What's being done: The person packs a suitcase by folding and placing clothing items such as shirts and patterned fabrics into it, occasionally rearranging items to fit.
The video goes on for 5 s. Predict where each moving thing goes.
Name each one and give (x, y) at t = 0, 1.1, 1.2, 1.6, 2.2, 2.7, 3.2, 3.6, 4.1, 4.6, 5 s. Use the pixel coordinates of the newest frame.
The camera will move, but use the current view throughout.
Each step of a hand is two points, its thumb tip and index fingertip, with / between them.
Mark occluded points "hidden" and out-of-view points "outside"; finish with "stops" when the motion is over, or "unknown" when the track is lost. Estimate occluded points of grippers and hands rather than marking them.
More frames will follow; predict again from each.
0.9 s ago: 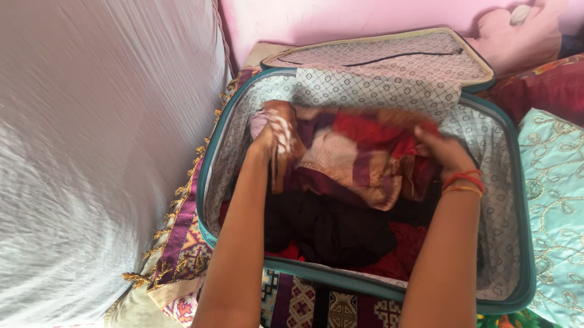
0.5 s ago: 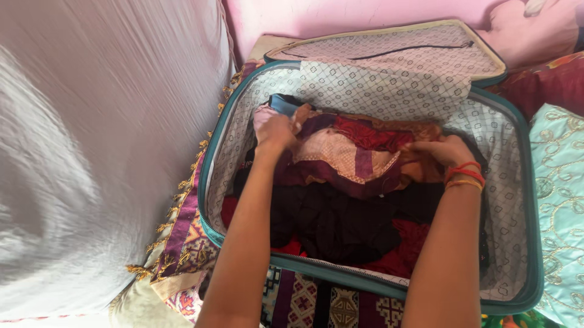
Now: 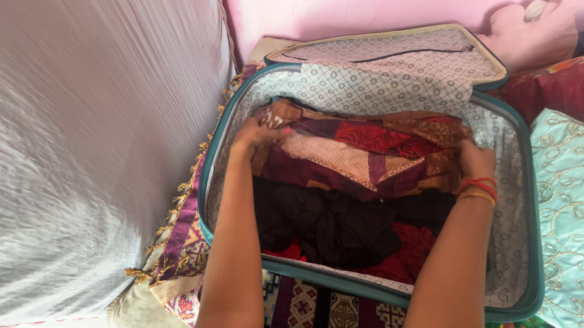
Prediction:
brown and purple patterned cloth: (360, 153) (346, 158) (344, 157) (342, 153) (347, 156) (347, 156) (345, 154) (352, 145) (338, 160) (328, 113) (360, 132)
left hand: (283, 130)/(274, 121) (285, 120)/(269, 109) (285, 123)/(267, 111) (285, 128)/(267, 114) (314, 131)/(303, 141) (317, 135)/(308, 131) (308, 122)/(310, 122) (318, 121)/(326, 124) (325, 119)/(338, 129) (303, 103)/(310, 97) (319, 120)/(323, 121)
right hand: (460, 139)/(466, 146) (408, 112)/(420, 117) (393, 117)/(397, 124) (397, 153)/(419, 149) (361, 141)/(383, 140) (366, 153)/(406, 135) (369, 140)/(381, 136) (371, 139)/(388, 132) (332, 129)/(333, 132) (361, 125)/(354, 125) (420, 117)/(384, 119)

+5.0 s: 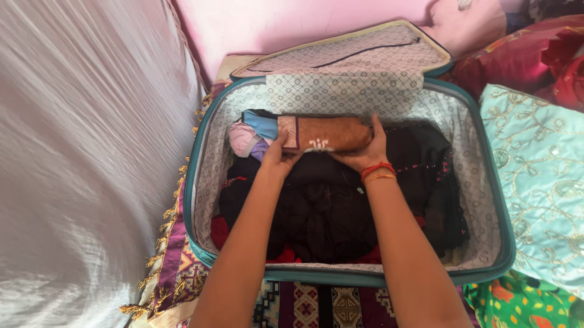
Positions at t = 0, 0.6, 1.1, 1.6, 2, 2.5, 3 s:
brown and purple patterned cloth: (324, 134) (388, 58) outside outside outside outside outside
left hand: (285, 128)/(290, 128) (330, 47)/(343, 47) outside outside outside outside outside
right hand: (373, 113)/(343, 119) (453, 61)/(433, 56) outside outside outside outside outside

